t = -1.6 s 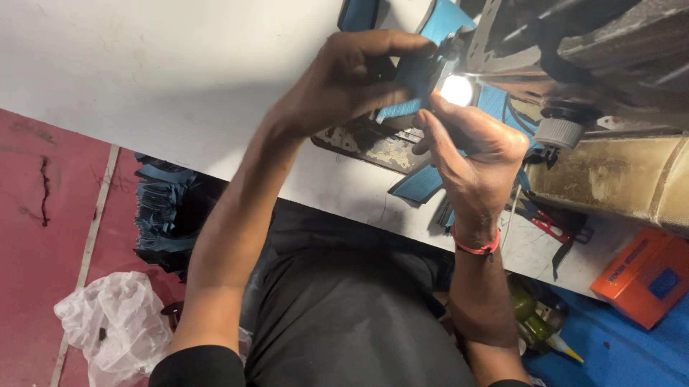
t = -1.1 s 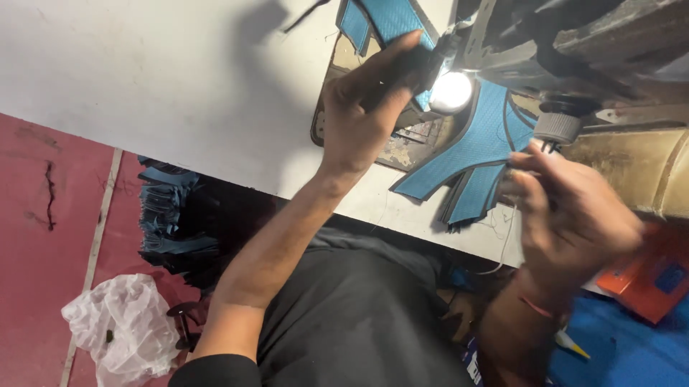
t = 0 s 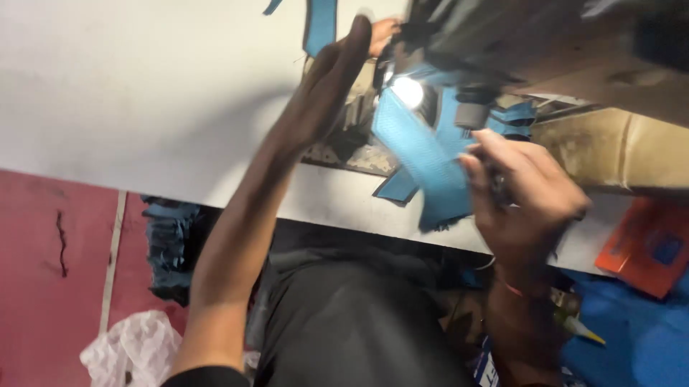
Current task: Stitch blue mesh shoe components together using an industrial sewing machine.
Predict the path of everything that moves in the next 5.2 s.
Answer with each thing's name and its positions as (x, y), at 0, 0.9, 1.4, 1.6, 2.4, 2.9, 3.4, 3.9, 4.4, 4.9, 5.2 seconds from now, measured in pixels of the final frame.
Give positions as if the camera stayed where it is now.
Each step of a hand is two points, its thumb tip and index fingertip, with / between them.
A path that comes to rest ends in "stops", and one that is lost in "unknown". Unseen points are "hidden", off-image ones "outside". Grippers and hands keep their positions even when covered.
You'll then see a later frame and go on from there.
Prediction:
blue mesh shoe upper piece: (321, 24) (297, 53) stops
blue mesh shoe upper piece: (433, 161) (336, 148) (342, 127) (347, 114) (337, 111) (329, 87) (336, 74) (339, 65) (346, 55) (359, 37) (359, 37)
left hand: (354, 45)/(381, 12) (340, 137)/(333, 90) (337, 138)/(330, 95) (341, 139)/(331, 94) (344, 128)/(322, 82) (348, 139)/(313, 102) (341, 155)/(332, 124) (340, 127)/(334, 99) (353, 90)/(344, 61) (388, 260)/(390, 240) (402, 267)/(399, 248)
right hand: (464, 148)/(482, 131) (359, 138)/(362, 109) (358, 134)/(364, 108) (360, 132)/(366, 108) (357, 134)/(362, 112) (359, 129)/(362, 109) (357, 132)/(362, 110) (372, 152)/(379, 126) (675, 245)/(686, 250) (647, 211)/(675, 215) (664, 232)/(681, 244)

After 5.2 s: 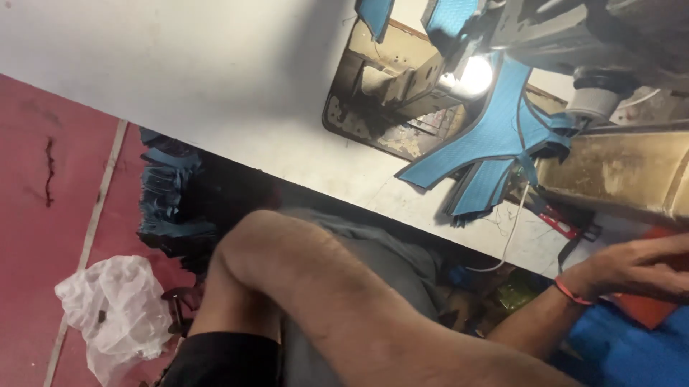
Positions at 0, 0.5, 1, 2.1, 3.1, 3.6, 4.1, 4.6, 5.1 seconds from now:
blue mesh shoe upper piece: (450, 17) (450, 17) (450, 17) (450, 17) (450, 17) (450, 17) (393, 17) (359, 16) (337, 16)
blue mesh shoe upper piece: (493, 131) (493, 131) (493, 131) (380, 164) (375, 136) (383, 130) (393, 98) (392, 110) (380, 105)
left hand: (447, 263)/(449, 244) (500, 252)/(491, 237) (583, 250)/(559, 242) (389, 137)/(386, 101) (383, 98)/(383, 67) (391, 55)/(390, 15) unknown
right hand: (674, 244)/outside (684, 211)/outside outside (399, 146)/(393, 152) (621, 212)/(682, 236) (427, 153)/(453, 121) (404, 80)/(428, 61) (401, 113)/(424, 97) (389, 127)/(412, 79)

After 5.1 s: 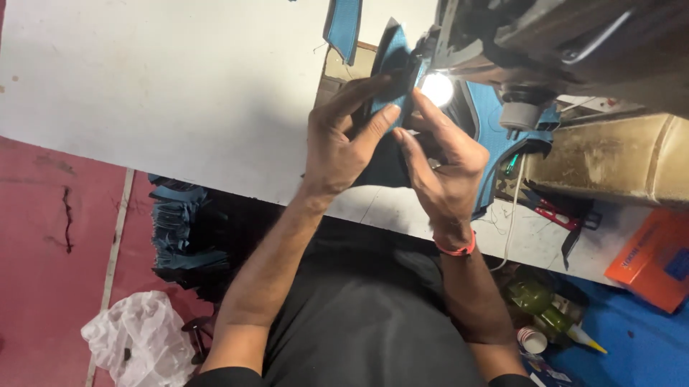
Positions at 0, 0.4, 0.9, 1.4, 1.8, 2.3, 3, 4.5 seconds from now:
blue mesh shoe upper piece: (388, 113) (388, 113) (392, 102) (386, 102) (378, 106) (382, 63) (391, 40) (379, 76)
left hand: (393, 113)/(392, 79) (390, 122)/(392, 88) (387, 142)/(367, 93) (391, 150)/(371, 87) (382, 134)/(380, 73) (386, 96)/(385, 73) (383, 69)/(388, 51) (382, 113)/(390, 73)
right hand: (396, 134)/(418, 87) (406, 125)/(419, 91) (410, 115)/(419, 89) (407, 117)/(416, 91) (404, 116)/(410, 93) (388, 134)/(399, 99) (401, 122)/(398, 97) (632, 217)/outside

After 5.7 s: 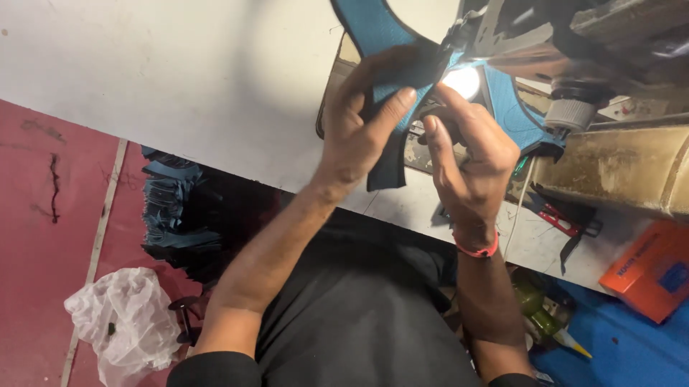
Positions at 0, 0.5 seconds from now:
left hand: (413, 98)/(413, 64) (416, 127)/(413, 83)

